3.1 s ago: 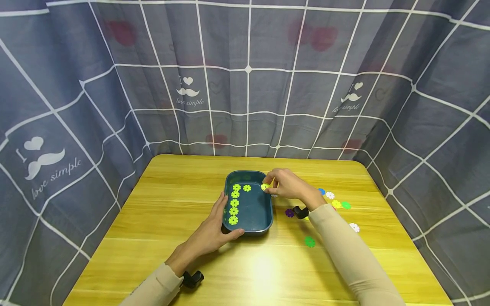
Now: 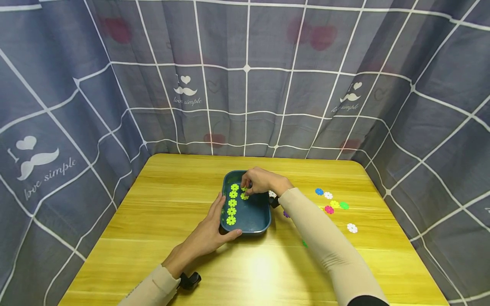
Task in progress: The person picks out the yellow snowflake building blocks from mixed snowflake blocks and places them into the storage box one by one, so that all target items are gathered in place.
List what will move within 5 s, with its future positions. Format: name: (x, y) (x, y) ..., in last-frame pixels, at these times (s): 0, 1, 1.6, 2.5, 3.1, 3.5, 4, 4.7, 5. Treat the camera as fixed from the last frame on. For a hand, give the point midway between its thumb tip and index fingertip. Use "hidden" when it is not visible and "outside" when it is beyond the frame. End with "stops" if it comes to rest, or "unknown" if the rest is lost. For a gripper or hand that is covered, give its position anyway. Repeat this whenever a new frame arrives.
right hand: (241, 193) (250, 191) (264, 195) (286, 206) (299, 217) stops

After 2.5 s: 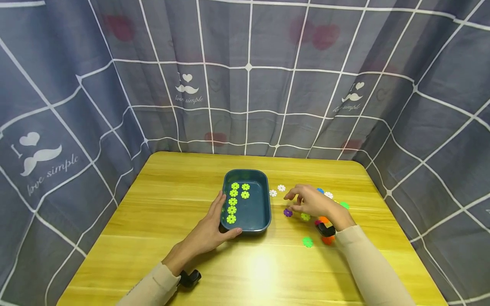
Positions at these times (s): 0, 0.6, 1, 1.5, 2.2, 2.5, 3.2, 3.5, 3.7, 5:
right hand: (287, 206) (299, 217) (302, 219) (302, 219) (302, 219) (302, 219) (301, 220) (301, 220) (301, 220) (298, 216)

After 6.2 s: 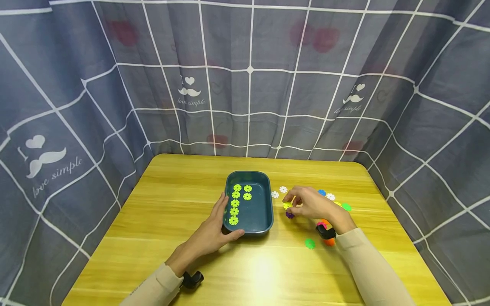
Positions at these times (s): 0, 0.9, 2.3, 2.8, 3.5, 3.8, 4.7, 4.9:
yellow snowflake block: (287, 205) (277, 202) (263, 197) (258, 196) (250, 196) (247, 196) (245, 200) (245, 201)
right hand: (286, 209) (276, 205) (259, 201) (254, 199) (247, 200) (244, 200) (241, 203) (241, 204)

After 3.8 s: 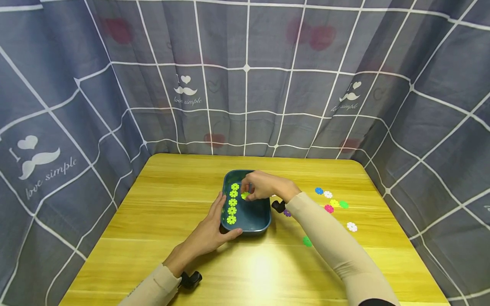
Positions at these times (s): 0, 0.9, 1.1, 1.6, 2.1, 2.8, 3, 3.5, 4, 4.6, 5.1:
right hand: (242, 199) (238, 202) (238, 203) (238, 203) (239, 203) (240, 200) (242, 199) (247, 198) (254, 198) (263, 200) (279, 200)

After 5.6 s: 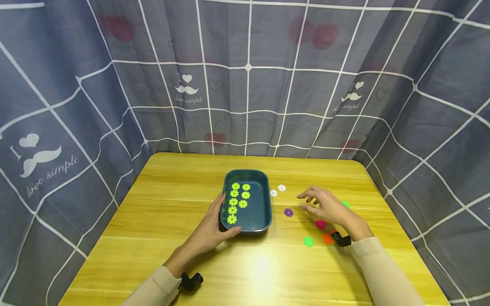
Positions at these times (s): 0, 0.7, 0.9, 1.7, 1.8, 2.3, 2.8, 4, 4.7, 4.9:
yellow snowflake block: (335, 203) (335, 203) (336, 203) (336, 203) (336, 203) (336, 203) (336, 204) (333, 198) (328, 198) (326, 198)
right hand: (300, 205) (324, 207) (329, 208) (335, 206) (336, 206) (335, 206) (335, 206) (332, 202) (327, 201) (325, 202)

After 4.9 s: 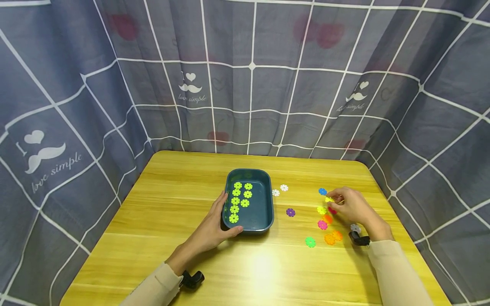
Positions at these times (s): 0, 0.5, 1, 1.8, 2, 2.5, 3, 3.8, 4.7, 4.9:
yellow snowflake block: (328, 199) (323, 201) (316, 202) (301, 204) (298, 205) (289, 203) (280, 198) (263, 197) (247, 205) (245, 206)
right hand: (327, 203) (321, 205) (314, 206) (299, 208) (297, 208) (288, 207) (279, 202) (260, 200) (244, 209) (241, 211)

